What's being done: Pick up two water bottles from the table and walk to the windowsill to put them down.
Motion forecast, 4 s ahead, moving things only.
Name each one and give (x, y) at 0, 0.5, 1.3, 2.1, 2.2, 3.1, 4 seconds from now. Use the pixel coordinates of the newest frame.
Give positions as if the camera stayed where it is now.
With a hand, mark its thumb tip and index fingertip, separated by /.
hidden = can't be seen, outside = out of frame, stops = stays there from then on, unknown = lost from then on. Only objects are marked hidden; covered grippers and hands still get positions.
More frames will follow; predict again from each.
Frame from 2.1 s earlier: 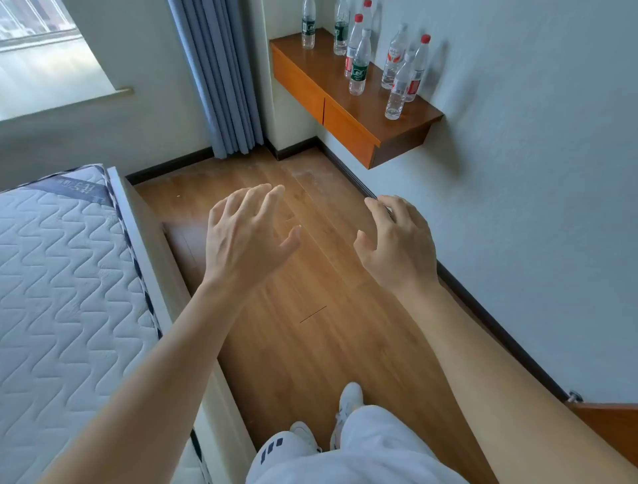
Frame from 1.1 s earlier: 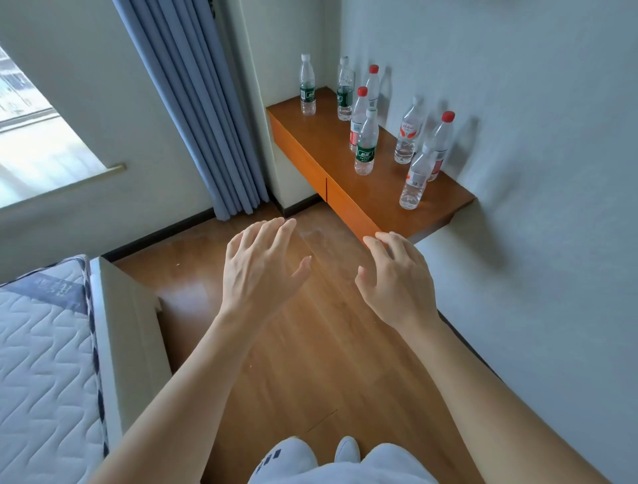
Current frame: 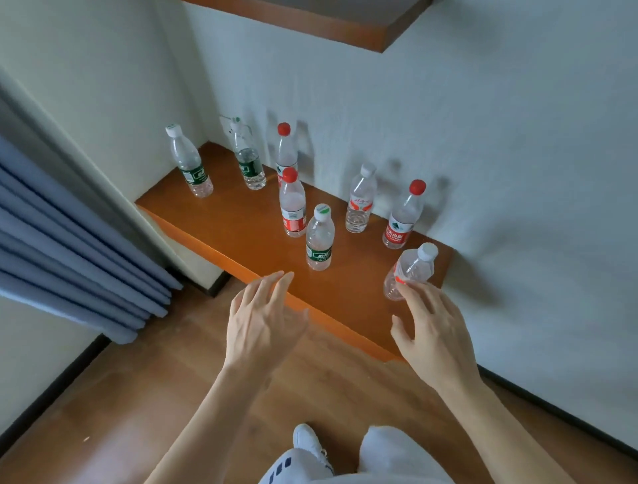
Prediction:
green-label water bottle: (320, 240) (320, 240) (321, 239) (310, 228) (287, 237) outside outside
white-capped water bottle with red and white label: (410, 271) (410, 271) (409, 266) (400, 222) (378, 226) (102, 376) outside
left hand: (306, 308)/(287, 276) (320, 274)/(299, 252) (340, 241)/(314, 220) (342, 228)/(315, 199) (318, 235)/(287, 207) outside outside
right hand: (395, 321)/(401, 289) (415, 301)/(442, 273) (387, 275)/(405, 255) (370, 223)/(394, 195) (350, 232)/(373, 197) (77, 433)/(79, 377) outside

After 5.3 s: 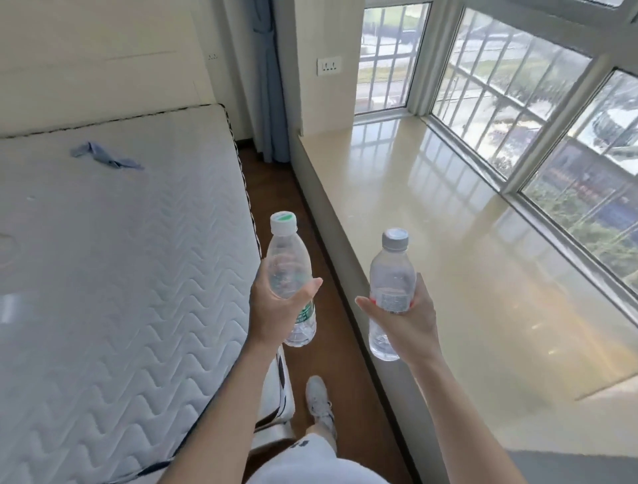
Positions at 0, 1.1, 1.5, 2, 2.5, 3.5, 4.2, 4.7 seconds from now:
green-label water bottle: (291, 278) (250, 63) (269, 34) (321, 17) (360, 34) (403, 125) (403, 141) (401, 142)
white-capped water bottle with red and white label: (391, 293) (293, 59) (305, 31) (349, 27) (371, 36) (412, 137) (417, 158) (414, 159)
left hand: (318, 281)/(289, 255) (266, 88)/(252, 77) (282, 59)/(268, 50) (331, 47)/(326, 36) (363, 66)/(368, 61) (404, 147)/(406, 142) (395, 164)/(401, 158) (384, 169)/(393, 158)
right hand: (360, 303)/(387, 284) (286, 96)/(298, 83) (299, 64)/(310, 62) (344, 60)/(357, 62) (366, 68)/(378, 80) (403, 159)/(415, 163) (402, 178)/(415, 182) (401, 188)/(412, 189)

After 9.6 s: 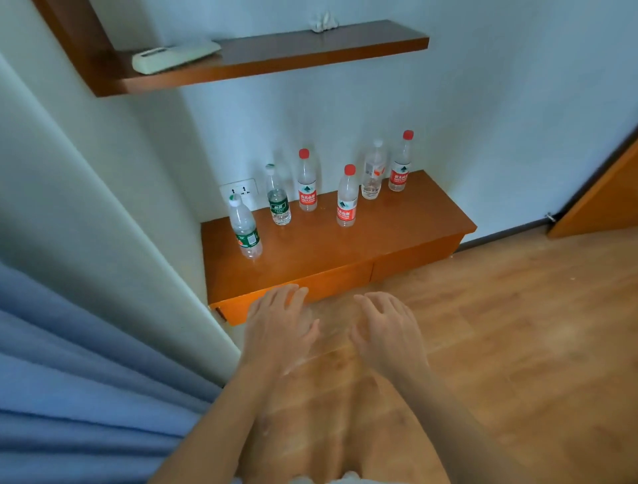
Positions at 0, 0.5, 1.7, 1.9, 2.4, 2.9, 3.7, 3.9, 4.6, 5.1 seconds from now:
green-label water bottle: (244, 229) (244, 229) (242, 217) (239, 221) (237, 183) (211, 189) (221, 396) outside hidden hidden
green-label water bottle: (277, 197) (277, 197) (274, 188) (274, 192) (277, 161) (256, 158) (208, 309) (217, 401) hidden hidden
left hand: (318, 319)/(304, 291) (289, 241)/(274, 221) (264, 219)/(229, 205) (259, 219)/(229, 214) (252, 167)/(228, 179) (227, 175)/(206, 184) (219, 353)/(186, 410) (251, 475)/outside unknown
right hand: (357, 331)/(360, 306) (310, 246)/(313, 226) (263, 203)/(271, 185) (263, 203)/(270, 191) (259, 170)/(269, 159) (244, 169)/(247, 151) (221, 334)/(185, 325) (241, 435)/(195, 431) unknown

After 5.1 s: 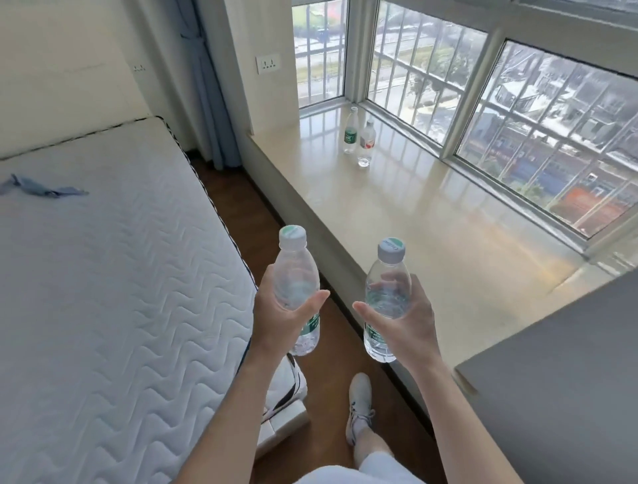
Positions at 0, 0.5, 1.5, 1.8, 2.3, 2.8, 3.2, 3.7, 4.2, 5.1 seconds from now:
green-label water bottle: (297, 289) (306, 124) (187, 58) (183, 47) (211, 20) (272, 19) (302, 44) (324, 97) (331, 118) (331, 136)
green-label water bottle: (386, 299) (352, 146) (241, 73) (234, 67) (246, 41) (293, 31) (317, 43) (334, 97) (340, 117) (343, 140)
left hand: (328, 291)/(298, 259) (315, 170)/(290, 145) (211, 93)/(194, 92) (208, 83)/(194, 79) (231, 59)/(219, 48) (285, 53)/(284, 47) (310, 73)/(313, 69) (325, 120)/(330, 116) (334, 138)/(338, 134) (326, 157)/(332, 154)
right hand: (355, 307)/(382, 282) (334, 178)/(345, 160) (239, 99)/(250, 93) (234, 96)/(244, 87) (244, 66)/(255, 62) (291, 65)/(306, 64) (319, 85)/(333, 90) (332, 131)/(344, 137) (339, 142)/(351, 150) (336, 167)/(348, 170)

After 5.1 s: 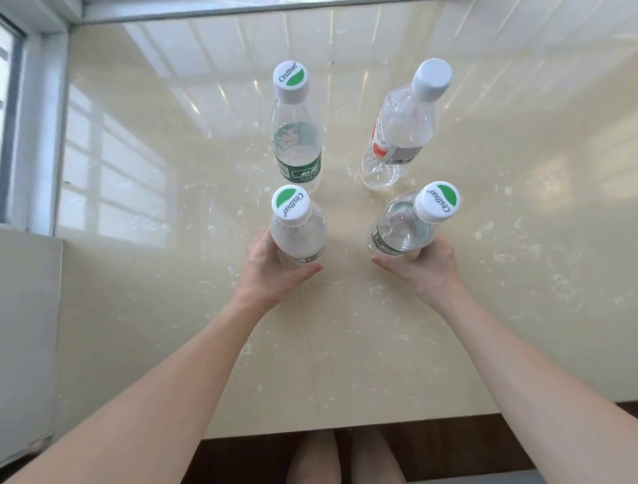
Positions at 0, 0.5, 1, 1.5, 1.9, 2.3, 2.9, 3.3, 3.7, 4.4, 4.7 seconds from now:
green-label water bottle: (409, 222) (425, 235) (425, 235) (425, 235) (425, 235) (425, 235) hidden hidden hidden hidden hidden
left hand: (321, 268)/(296, 231) (260, 285)/(244, 219) (147, 197)/outside unknown
right hand: (375, 260)/(392, 231) (422, 276)/(435, 218) (626, 212)/outside unknown

